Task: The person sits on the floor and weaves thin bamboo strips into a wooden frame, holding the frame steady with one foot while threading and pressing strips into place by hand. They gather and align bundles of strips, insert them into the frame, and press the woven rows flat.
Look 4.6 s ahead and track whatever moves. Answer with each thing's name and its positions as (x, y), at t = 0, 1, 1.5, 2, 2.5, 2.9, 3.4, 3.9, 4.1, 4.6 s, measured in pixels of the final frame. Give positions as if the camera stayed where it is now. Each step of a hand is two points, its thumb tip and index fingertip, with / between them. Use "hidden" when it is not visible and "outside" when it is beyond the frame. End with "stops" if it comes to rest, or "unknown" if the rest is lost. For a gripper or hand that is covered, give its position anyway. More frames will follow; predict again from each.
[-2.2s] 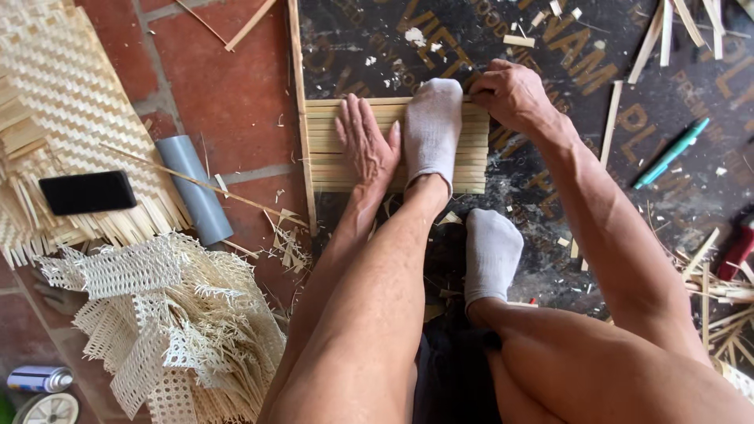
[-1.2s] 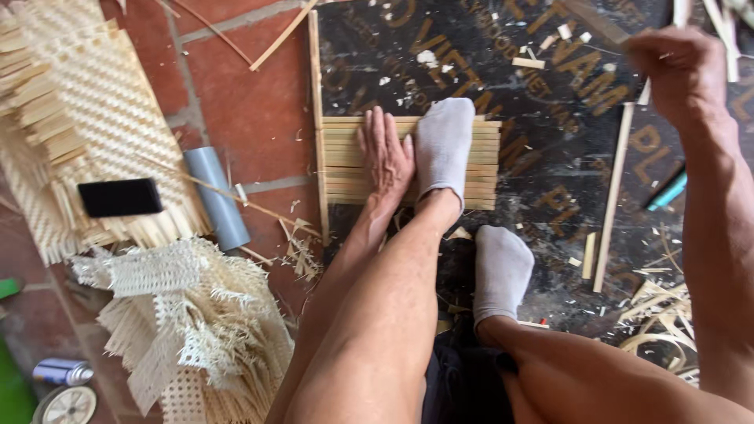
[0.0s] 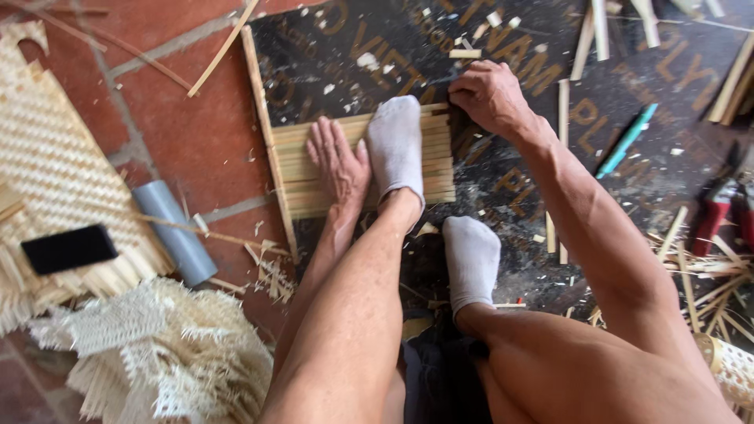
pale green bamboo strip: (365, 117) (368, 79) (368, 79) (368, 79) (368, 79) (357, 60) (354, 113) (358, 123) hidden hidden
right hand: (457, 86)/(457, 87) (418, 110)/(423, 101) (425, 101)/(424, 99) (424, 87)/(424, 88) (485, 10)/(481, 16) (447, 69)/(443, 63) (436, 95)/(427, 94) (439, 109)/(436, 102) (511, 53)/(511, 50) (591, 34)/(586, 32)

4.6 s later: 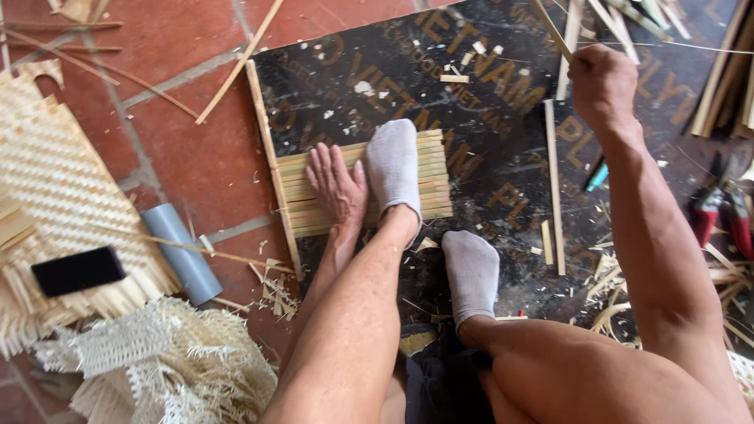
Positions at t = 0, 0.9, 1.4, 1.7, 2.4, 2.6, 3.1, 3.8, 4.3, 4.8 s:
tan bamboo strip: (239, 61) (239, 61) (239, 61) (239, 61) (239, 61) (239, 61) (239, 61) (236, 70) (368, 68) (346, 75)
yellowish bamboo strip: (551, 28) (358, 133) (359, 140) hidden hidden hidden hidden hidden hidden hidden
green bamboo strip: hidden hidden hidden hidden (399, 105) (361, 123) (358, 133) (359, 132) hidden hidden
left hand: (358, 163)/(332, 146) (362, 156)/(333, 138) (358, 162)/(330, 144) (356, 165)/(330, 146) (358, 151)/(330, 133) (359, 149)/(330, 130) (358, 155)/(327, 137) (219, 102)/(207, 87) (310, 135)/(318, 139) (363, 100)/(366, 102)
right hand: (574, 58)/(569, 57) (433, 114)/(428, 111) (466, 93)/(464, 94) unknown

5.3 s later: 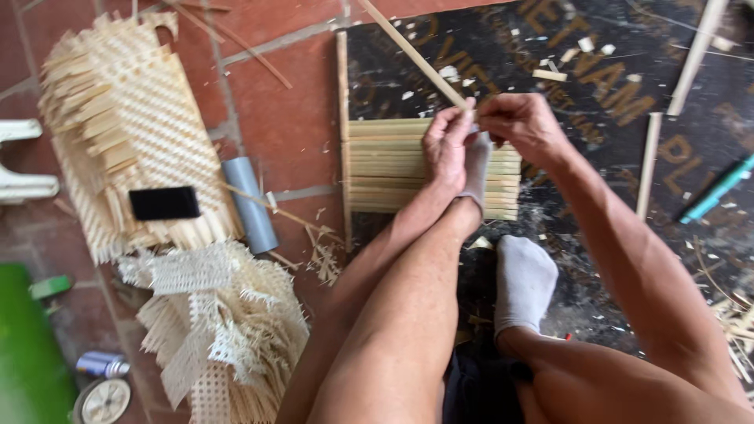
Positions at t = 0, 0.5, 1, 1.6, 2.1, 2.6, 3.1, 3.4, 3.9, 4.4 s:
long straight bamboo strip: (648, 177) (648, 177) (648, 177) (648, 177) (648, 177) (673, 205) (509, 178) (512, 187) (513, 178) (504, 175)
tan bamboo strip: (415, 57) (441, 107) (434, 111) (437, 119) (437, 127) stops
left hand: (466, 112)/(466, 112) (433, 136)/(407, 107) (428, 139)/(401, 111) (422, 146)/(398, 118) (490, 146)/(491, 126) (494, 142)/(488, 127) (480, 139)/(490, 119) (483, 150)/(487, 124) (485, 150)/(493, 132) (481, 149)/(487, 124)
right hand: (484, 118)/(478, 115) (530, 95)/(525, 95) (515, 99)/(509, 97) (512, 112)/(512, 107) (623, 263)/(638, 267) (626, 260)/(640, 267) (500, 221)/(499, 222) (491, 223)/(493, 226) (484, 250)/(496, 253) (485, 247)/(494, 253)

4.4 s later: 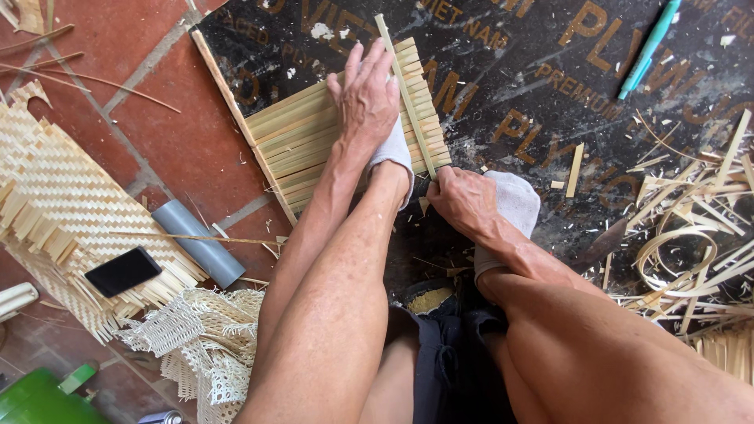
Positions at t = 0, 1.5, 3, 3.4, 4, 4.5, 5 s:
teal pen: (649, 48) (649, 48) (466, 41) (437, 41) (464, 175) (433, 54) (403, 25)
left hand: (392, 83)/(387, 53) (407, 126)/(390, 48) (402, 94)/(396, 40) (401, 90)/(395, 41) (404, 91)/(398, 43) (404, 83)/(396, 44) (400, 89)/(393, 42)
right hand: (436, 183)/(447, 185) (439, 197)/(450, 196) (462, 36)/(454, 36) (429, 41)/(425, 27) (457, 181)/(457, 164) (417, 61)/(431, 77) outside/(399, 5)

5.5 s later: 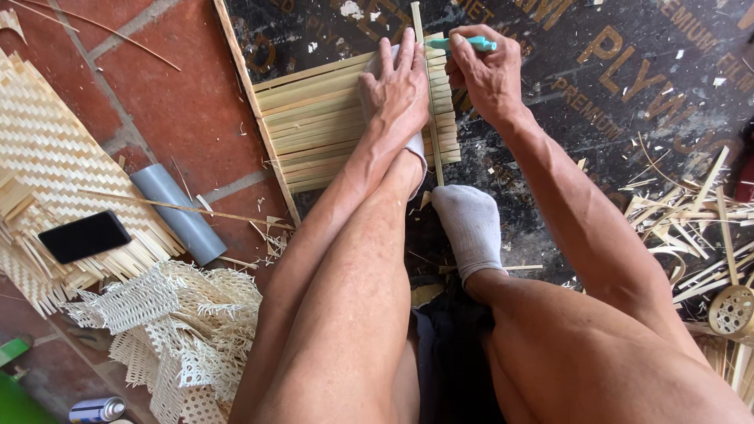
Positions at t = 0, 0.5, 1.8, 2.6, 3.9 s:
teal pen: (462, 44) (437, 130) (607, 143) stops
long straight bamboo strip: (430, 104) (430, 98) (636, 95) stops
bundle of flat bamboo strips: (353, 113) (353, 113) (353, 113) (353, 113) (341, 123)
left hand: (413, 98)/(415, 44) (403, 75)/(394, 44) (347, 172)/(331, 161) (387, 76)/(385, 60) (357, 186)/(344, 168)
right hand: (453, 34)/(447, 35) (437, 130)/(457, 129) (433, 75)/(411, 41) (423, 71)/(407, 46) (429, 120)/(396, 90)

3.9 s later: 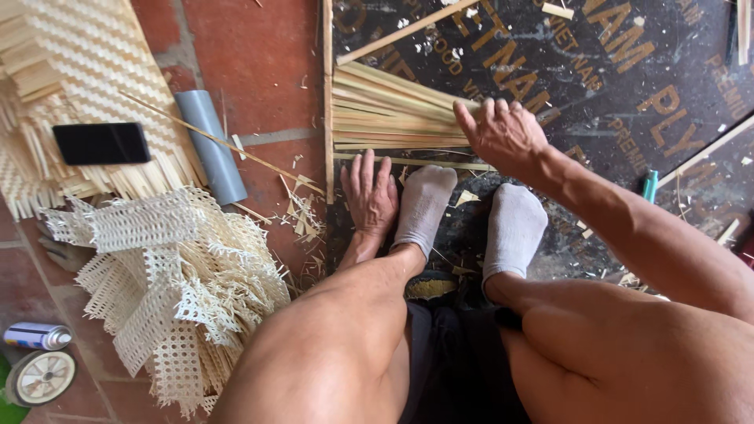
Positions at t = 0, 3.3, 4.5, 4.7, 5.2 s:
long yellow bamboo strip: hidden hidden (519, 162) (528, 155) (462, 141)
right hand: (483, 134)/(461, 99) (612, 79)/(609, 83) (626, 151)/(627, 148) (640, 144)/(640, 146) (557, 146)/(551, 141)

